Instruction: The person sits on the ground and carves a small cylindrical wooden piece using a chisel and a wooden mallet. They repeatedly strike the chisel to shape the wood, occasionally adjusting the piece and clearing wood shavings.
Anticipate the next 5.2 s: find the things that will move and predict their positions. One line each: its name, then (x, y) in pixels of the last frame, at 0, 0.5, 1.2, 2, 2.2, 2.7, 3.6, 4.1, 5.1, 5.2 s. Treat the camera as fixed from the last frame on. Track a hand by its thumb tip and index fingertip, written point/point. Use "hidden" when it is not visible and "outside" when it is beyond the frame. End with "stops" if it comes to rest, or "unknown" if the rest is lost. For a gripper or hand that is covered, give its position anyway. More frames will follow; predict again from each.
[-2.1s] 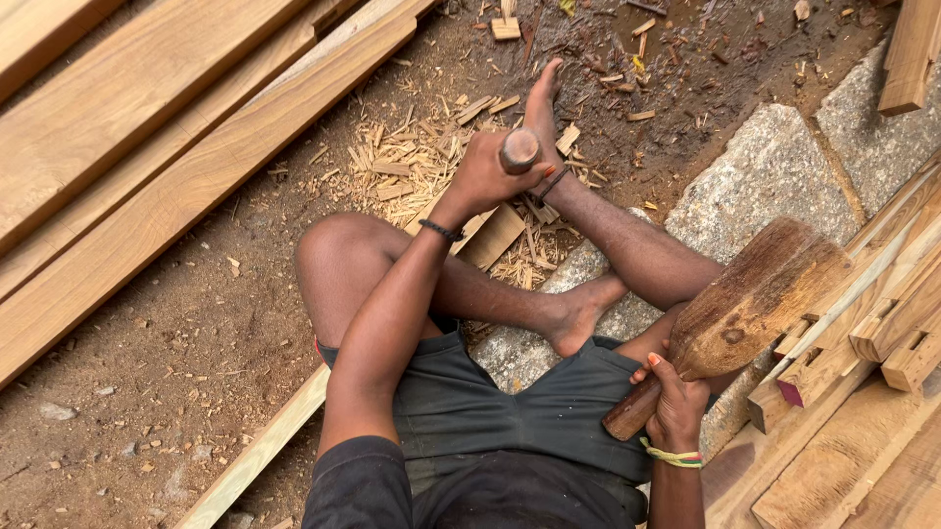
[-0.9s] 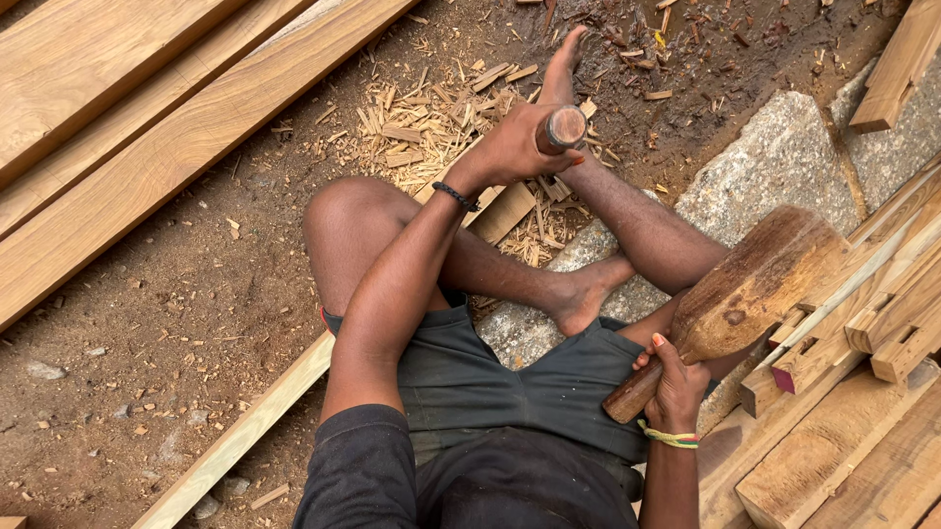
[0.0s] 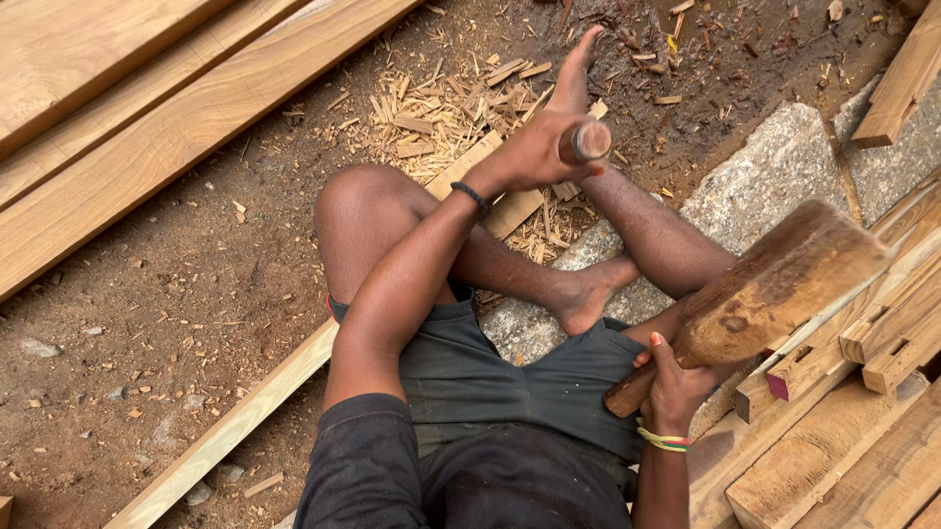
large wooden mallet: (753, 304) (838, 228) (752, 209) (744, 204) (744, 224) (768, 223) (844, 223) (706, 198) (697, 265) (695, 254)
narrow chisel with metal-ringed dark handle: (573, 148) (556, 164) (567, 163) (572, 148) (557, 118) (562, 124) (563, 158) (568, 168) (490, 130) (505, 140)
left hand: (600, 176)/(599, 142) (580, 186)/(584, 145) (593, 180)/(592, 151) (602, 171)/(598, 138) (589, 143)/(579, 120) (591, 151)/(583, 122) (592, 183)/(588, 139) (589, 184)/(590, 153) (535, 139)/(516, 121) (549, 149)/(528, 130)
right hand: (659, 340)/(700, 329) (756, 273)/(833, 279) (707, 262)/(774, 262) (683, 254)/(741, 259) (687, 272)/(736, 274) (686, 274)/(736, 274) (703, 266)/(808, 279) (698, 253)/(755, 253) (632, 320)/(645, 322) (631, 318)/(645, 318)

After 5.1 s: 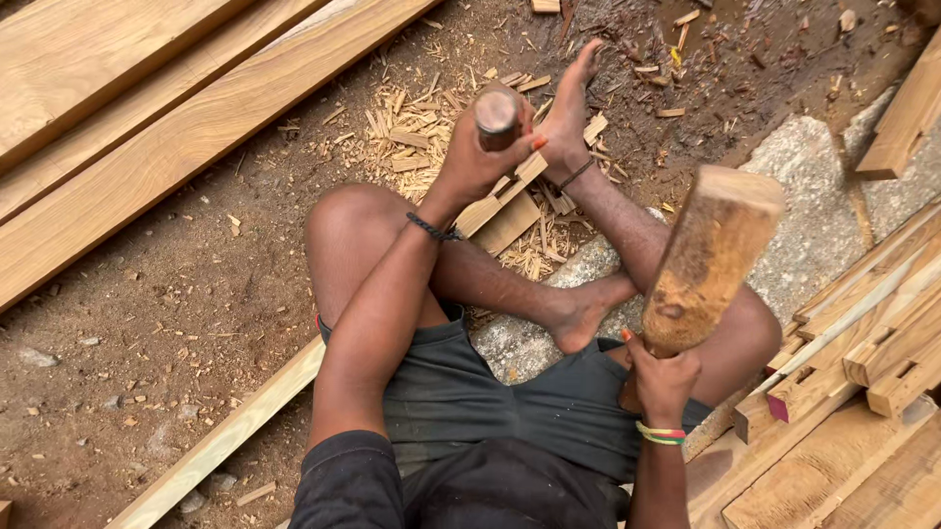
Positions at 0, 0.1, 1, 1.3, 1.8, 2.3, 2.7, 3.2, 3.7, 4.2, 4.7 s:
large wooden mallet: (700, 279) (699, 268) (795, 302) (809, 270) (891, 262) (806, 200) outside (892, 253) (869, 238) (722, 207) (732, 213)
narrow chisel with metal-ringed dark handle: (496, 129) (511, 141) (602, 236) (599, 214) (585, 188) (598, 185) (606, 174) (617, 196) (598, 199) (579, 191) (589, 182)
left hand: (544, 143)/(524, 122) (558, 154)/(536, 131) (656, 248)/(637, 244) (654, 227)/(640, 212) (636, 194)/(613, 173) (643, 187)/(622, 161) (655, 175)/(636, 154) (664, 190)/(652, 185) (645, 195)/(636, 187) (644, 186)/(622, 166) (646, 172)/(630, 153)
right hand: (628, 330)/(641, 333) (627, 328)/(641, 329) (699, 330)/(705, 332) (690, 320)/(733, 310) (764, 287)/(836, 282) (752, 255)/(815, 242) (870, 266)/(906, 259) (782, 272)/(844, 276) (763, 289)/(796, 299) (720, 260)/(771, 248) (737, 268)/(787, 255)

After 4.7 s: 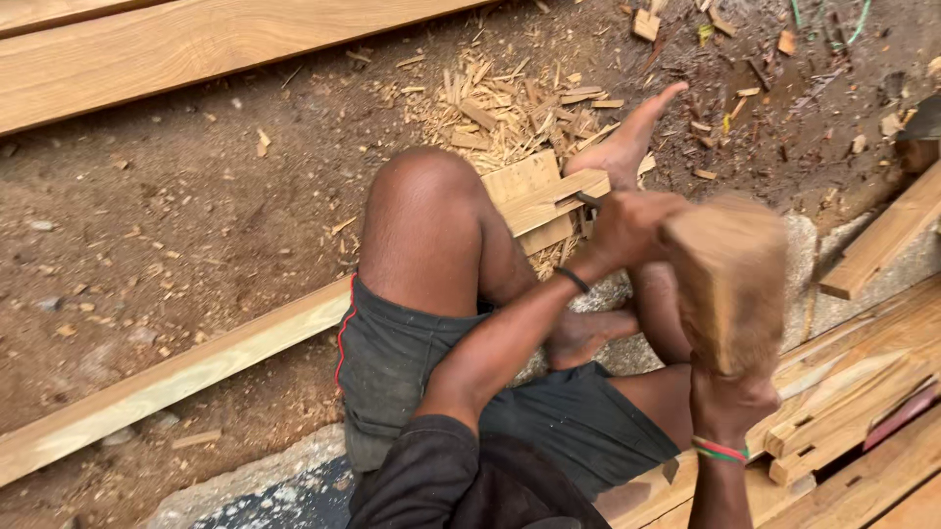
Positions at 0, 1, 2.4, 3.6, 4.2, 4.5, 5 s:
large wooden mallet: (731, 294) (876, 411) (756, 314) (667, 381) (655, 371) (629, 360) (621, 356)
narrow chisel with metal-ringed dark handle: (635, 225) (637, 233) (632, 236) (600, 175) (584, 182) (596, 181) (574, 178)
left hand: (694, 238)/(687, 215) (688, 247)/(673, 232) (685, 245)/(667, 224) (625, 197)/(611, 184) (597, 213)/(599, 183) (621, 218)/(615, 164) (598, 213)/(587, 188)
right hand: (718, 342)/(763, 347) (778, 387)/(865, 412) (712, 361)/(770, 368) (607, 414)/(604, 418) (596, 409)/(592, 414) (582, 414)/(578, 423) (576, 401)/(575, 425)

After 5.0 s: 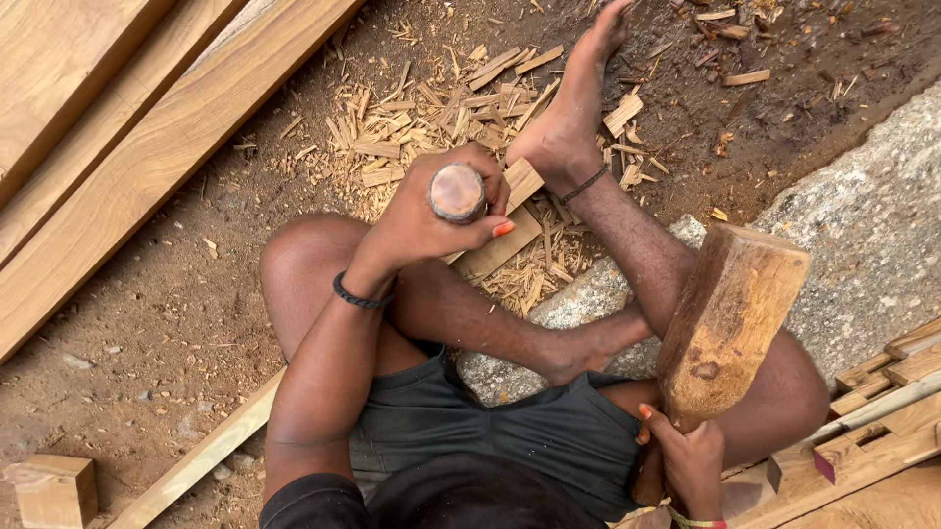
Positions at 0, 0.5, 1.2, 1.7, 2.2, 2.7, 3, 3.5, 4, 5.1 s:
large wooden mallet: (720, 341) (717, 336) (717, 334) (719, 330) (720, 325) (753, 351) (934, 514) outside outside outside
narrow chisel with metal-ringed dark handle: (459, 200) (505, 228) (542, 242) (567, 256) (546, 205) (552, 202) (565, 209) (587, 204) (575, 210) (549, 207)
left hand: (507, 230)/(489, 200) (552, 270)/(533, 222) (584, 293)/(564, 246) (599, 295)/(578, 257) (584, 244)/(572, 202) (598, 240)/(582, 194) (602, 254)/(596, 198) (619, 256)/(614, 198) (596, 252)/(598, 209) (571, 251)/(589, 205)
right hand: (645, 405)/(647, 432) (646, 400)/(648, 417) (645, 397)/(648, 408) (645, 394)/(646, 411) (645, 393)/(647, 406) (657, 402)/(659, 413) (827, 455)/(853, 450) (935, 469)/outside (702, 404)/(760, 409) outside

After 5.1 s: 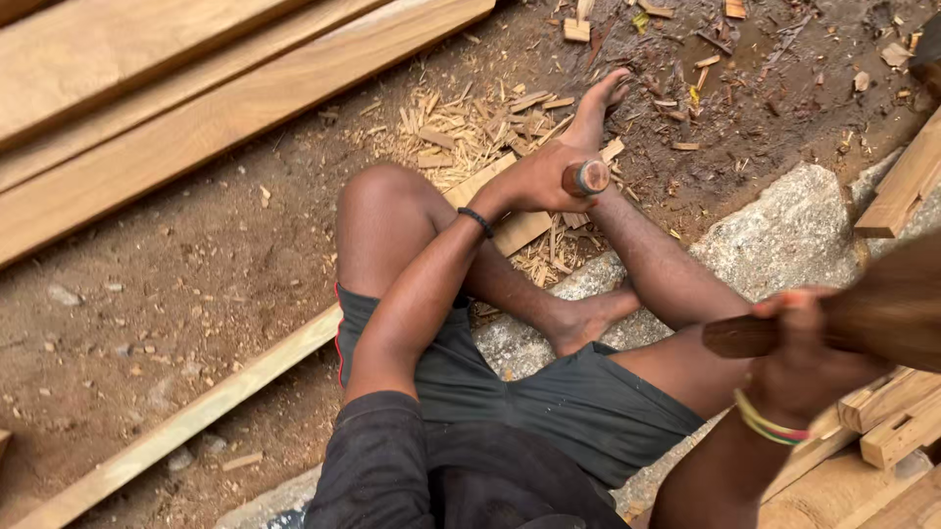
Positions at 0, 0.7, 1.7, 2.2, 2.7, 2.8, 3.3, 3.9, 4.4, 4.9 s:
large wooden mallet: (882, 316) (770, 210) (615, 271) (600, 266) (631, 276) (682, 274) (638, 221) (604, 253) (801, 390) (693, 433)
narrow chisel with metal-ringed dark handle: (572, 181) (551, 176) (590, 60) (537, 83) (569, 163) (566, 164) (567, 217) (557, 217) (615, 152) (478, 111)
left hand: (588, 208)/(596, 180) (569, 199)/(573, 176) (524, 186)/(504, 171) (508, 189)/(498, 149) (581, 230)/(558, 207) (579, 224)/(557, 202) (568, 253)/(581, 212) (543, 250)/(547, 226) (639, 177)/(621, 154) (411, 151)/(399, 124)
right hand: (800, 301)/(821, 301) (680, 300)/(708, 293) (580, 308)/(579, 307) (565, 300)/(569, 295) (581, 325)/(597, 325) (617, 317)/(662, 301) (675, 274)/(747, 220) (633, 306)/(691, 252) (729, 409)/(790, 414) (657, 445)/(718, 450)

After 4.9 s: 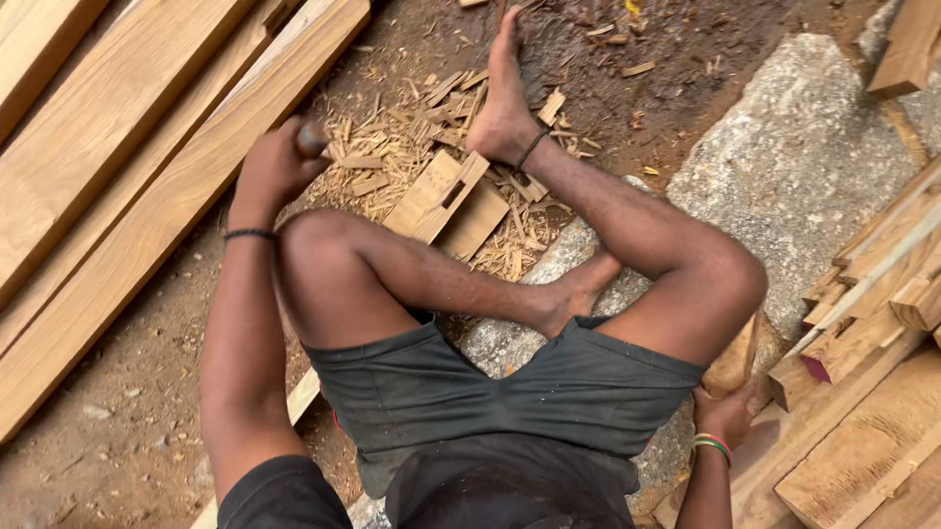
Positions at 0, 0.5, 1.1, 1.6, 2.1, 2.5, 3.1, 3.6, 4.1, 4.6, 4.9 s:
large wooden mallet: (735, 357) (727, 340) (760, 339) (760, 339) (760, 339) (760, 339) (760, 339) (760, 339) (760, 339) (760, 339) (759, 348)
narrow chisel with metal-ringed dark handle: (304, 144) (285, 234) (254, 204) stops
wide chisel with light wooden handle: hidden hidden hidden (746, 357) outside (854, 291) (649, 221) (629, 239) (461, 168) (456, 149) (428, 145)
long pale wooden beam with mortise slots: (303, 394) (303, 394) (300, 379) (310, 384) (288, 381) (279, 366) (261, 387) (403, 219) stops
left hand: (331, 161)/(309, 136) (346, 262)/(330, 238) (315, 386)/(279, 358) (320, 401)/(287, 399) (313, 379)/(275, 384) (290, 379)/(255, 369) (261, 402)/(240, 382) (281, 263)/(252, 230) (493, 196)/(480, 182) (491, 173)/(469, 155) (463, 171)/(452, 158)
right hand: (690, 381)/(761, 375) (709, 375)/(742, 393) (681, 350)/(670, 366) (716, 361)/(725, 369) outside (794, 280)/(840, 272) (606, 218)/(618, 216) (592, 228)/(605, 230) (448, 194)/(480, 170) (764, 323)/(773, 323) (712, 367)/(766, 384)

